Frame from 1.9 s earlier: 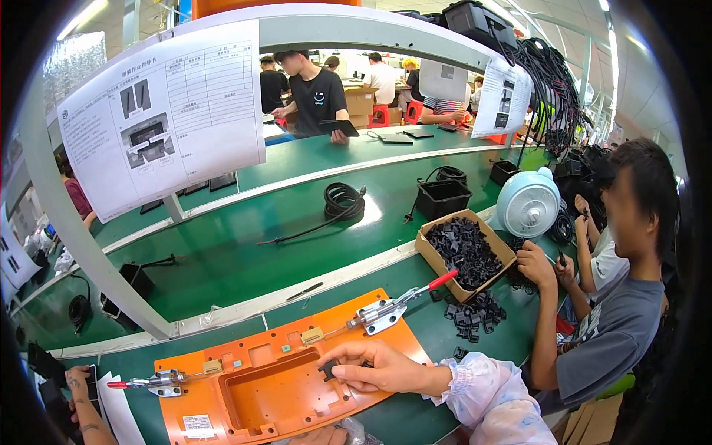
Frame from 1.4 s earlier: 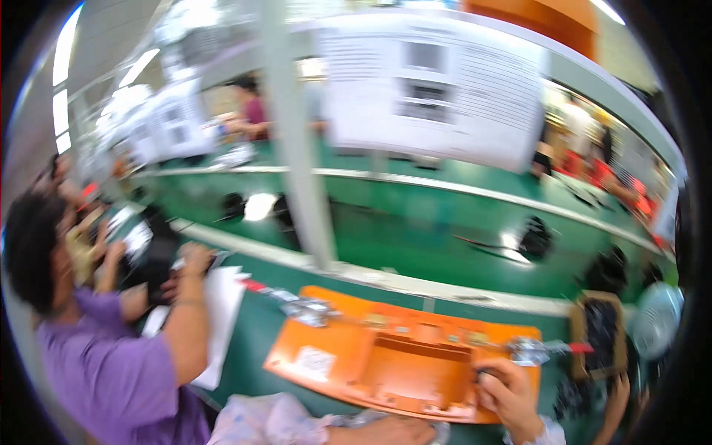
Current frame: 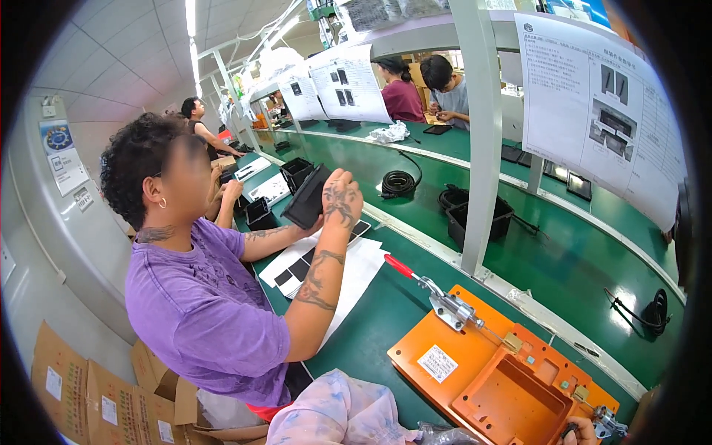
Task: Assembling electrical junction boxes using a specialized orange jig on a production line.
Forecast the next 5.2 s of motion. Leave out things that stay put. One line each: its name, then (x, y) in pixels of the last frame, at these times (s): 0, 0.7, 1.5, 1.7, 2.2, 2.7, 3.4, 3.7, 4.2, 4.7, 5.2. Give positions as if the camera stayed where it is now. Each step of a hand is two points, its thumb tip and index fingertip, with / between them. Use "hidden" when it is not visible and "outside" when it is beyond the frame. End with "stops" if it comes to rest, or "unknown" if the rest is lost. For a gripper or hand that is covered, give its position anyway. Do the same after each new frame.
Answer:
black plastic junction box: (482, 222) (482, 222) (482, 222) (482, 222) (546, 236) (561, 370) (530, 396) (520, 401) stops
small black plastic latch: hidden (571, 432) (565, 428) (570, 432) (567, 428) (602, 410) (617, 401) (570, 345) (531, 341) stops
left hand: outside outside (510, 414)/(536, 408) (542, 259)/(545, 248) (529, 245)/(533, 235) (498, 389)/(529, 374) (475, 423)/(513, 410) (478, 440)/(508, 415) (499, 357)/(519, 342) (498, 366)/(521, 351) (499, 363)/(518, 355)

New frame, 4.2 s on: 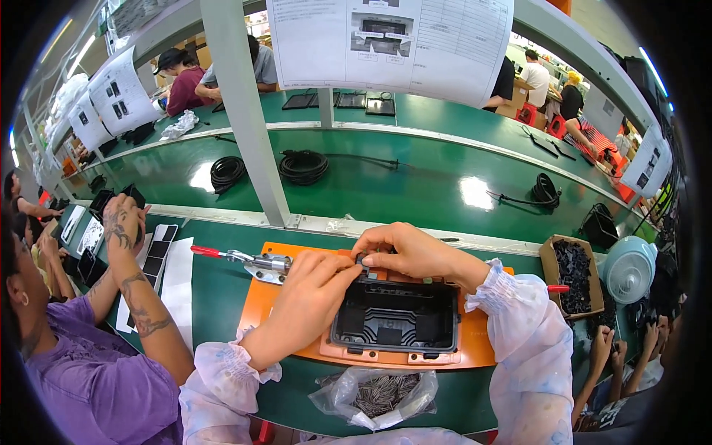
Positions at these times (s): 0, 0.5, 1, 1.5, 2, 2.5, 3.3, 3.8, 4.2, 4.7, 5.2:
small black plastic latch: hidden hidden (455, 242) (456, 246) (439, 274) stops
left hand: (344, 289)/(354, 267) (348, 297)/(362, 273) (348, 294)/(363, 278) (345, 291)/(362, 276) (352, 290)/(366, 277) (374, 292)/(395, 280) (415, 301)/(429, 285) (407, 297)/(434, 280) (402, 292)/(428, 281) (410, 295)/(432, 282) (418, 306)/(436, 287)
right hand: (363, 263)/(356, 259) (366, 258)/(354, 248) (443, 247)/(430, 239) (452, 254)/(443, 242) (449, 277)/(436, 265) (443, 266)/(429, 257) (438, 273)/(429, 259) (559, 273)/(563, 262) (558, 287)/(564, 274) (557, 285)/(561, 272) (569, 278)/(562, 269)

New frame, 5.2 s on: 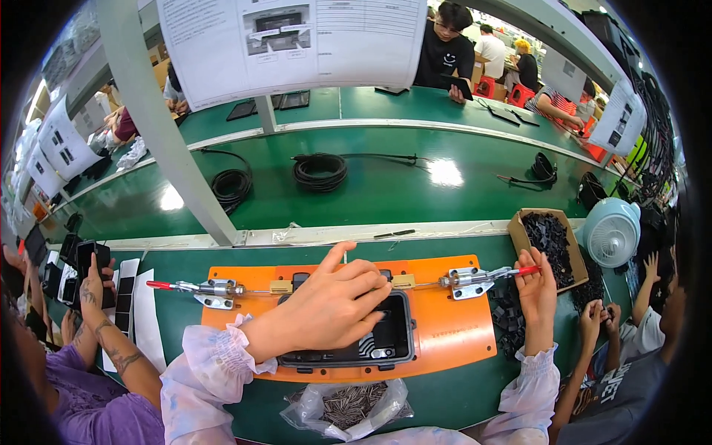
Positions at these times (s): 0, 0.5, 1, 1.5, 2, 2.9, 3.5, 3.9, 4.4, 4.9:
red-handled toggle clamp lever: (528, 270) (514, 271) (496, 271) (466, 270) stops
red-handled toggle clamp lever: (158, 285) (158, 285) (158, 285) (167, 282) (150, 266) (150, 267) (149, 271) (157, 282) (148, 272) (149, 268)
left hand: (372, 313)/(388, 291) (381, 308)/(394, 290) (346, 298)/(355, 244) (160, 280)/(135, 277) (127, 266)/(133, 248) (130, 256)/(129, 239) (129, 261)/(130, 246) (136, 274)/(140, 264) (130, 264)/(129, 249) (132, 261)/(132, 244)
right hand: (545, 255)/(537, 245) (498, 230)/(492, 231) (395, 281)/(381, 246) (333, 310)/(310, 288) (333, 306)/(309, 288) (334, 315)/(313, 290) (335, 317)/(312, 288) (338, 315)/(313, 290) (345, 316)/(310, 293) (334, 311)/(308, 290)

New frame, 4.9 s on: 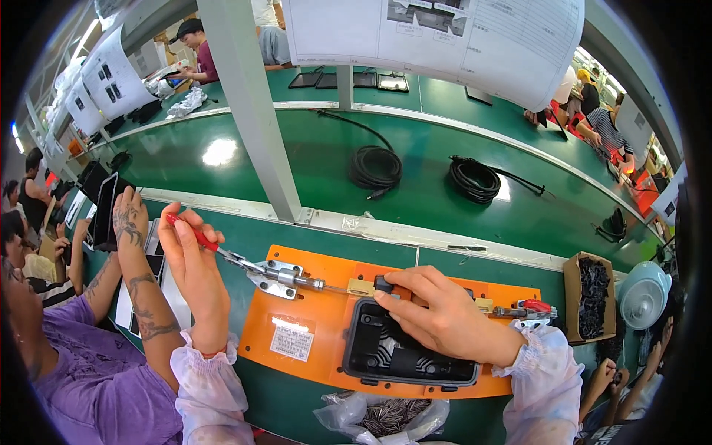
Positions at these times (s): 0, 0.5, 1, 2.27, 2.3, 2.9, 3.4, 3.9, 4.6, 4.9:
black plastic junction box: (411, 345) (411, 345) (411, 345) (411, 345) (411, 345) (411, 345) (414, 337) (429, 333) (388, 187) (397, 181)
small black plastic latch: (383, 284) (384, 285) (382, 282) (388, 285) (388, 285) (388, 285) (388, 285) (394, 264) hidden hidden
small black plastic latch: (468, 294) (468, 294) (468, 294) (468, 294) (468, 294) (468, 294) (468, 294) (484, 294) hidden hidden
red-handled toggle clamp lever: (536, 305) (536, 305) (536, 305) (536, 305) (536, 305) (575, 309) (579, 317) stops
red-handled toggle clamp lever: (196, 234) (193, 235) (194, 235) hidden hidden (209, 247) stops
left hand: (177, 223)/(179, 202) (173, 222)/(174, 200) (174, 223)/(174, 201) (305, 269)/(318, 255) (302, 266)/(315, 253) (188, 231)/(188, 238) (374, 441)/(396, 430) (385, 417)/(395, 408) (391, 418)/(405, 410) (389, 413)/(403, 406)
right hand: (402, 319)/(384, 294) (394, 313)/(384, 287) (395, 312)/(383, 293) (420, 312)/(408, 290) (429, 309)/(418, 287) (585, 288)/(580, 286) (416, 391)/(419, 364) (436, 378)/(436, 370) (390, 198)/(393, 193) (402, 191)/(404, 185)

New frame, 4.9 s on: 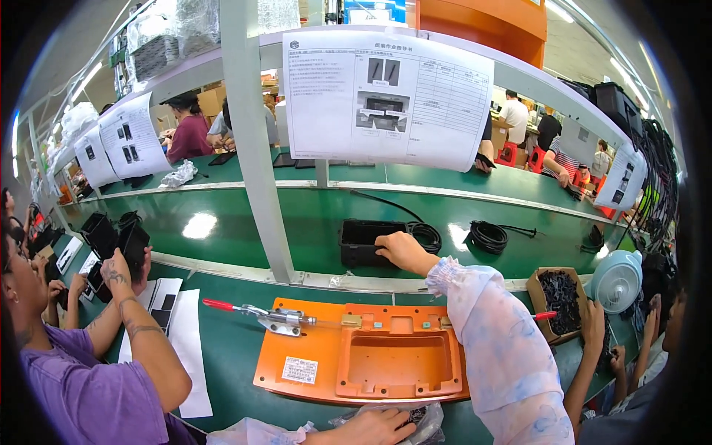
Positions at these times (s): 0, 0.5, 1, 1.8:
black plastic junction box: (373, 244) (393, 243) (405, 243) (405, 243)
left hand: (393, 435)/(405, 427) (392, 437)/(406, 428) (389, 435)/(402, 428) (349, 324)/(347, 316)
right hand: (378, 252)/(378, 246) (427, 261)/(428, 244) (548, 332)/(552, 326) (521, 353)/(525, 342)

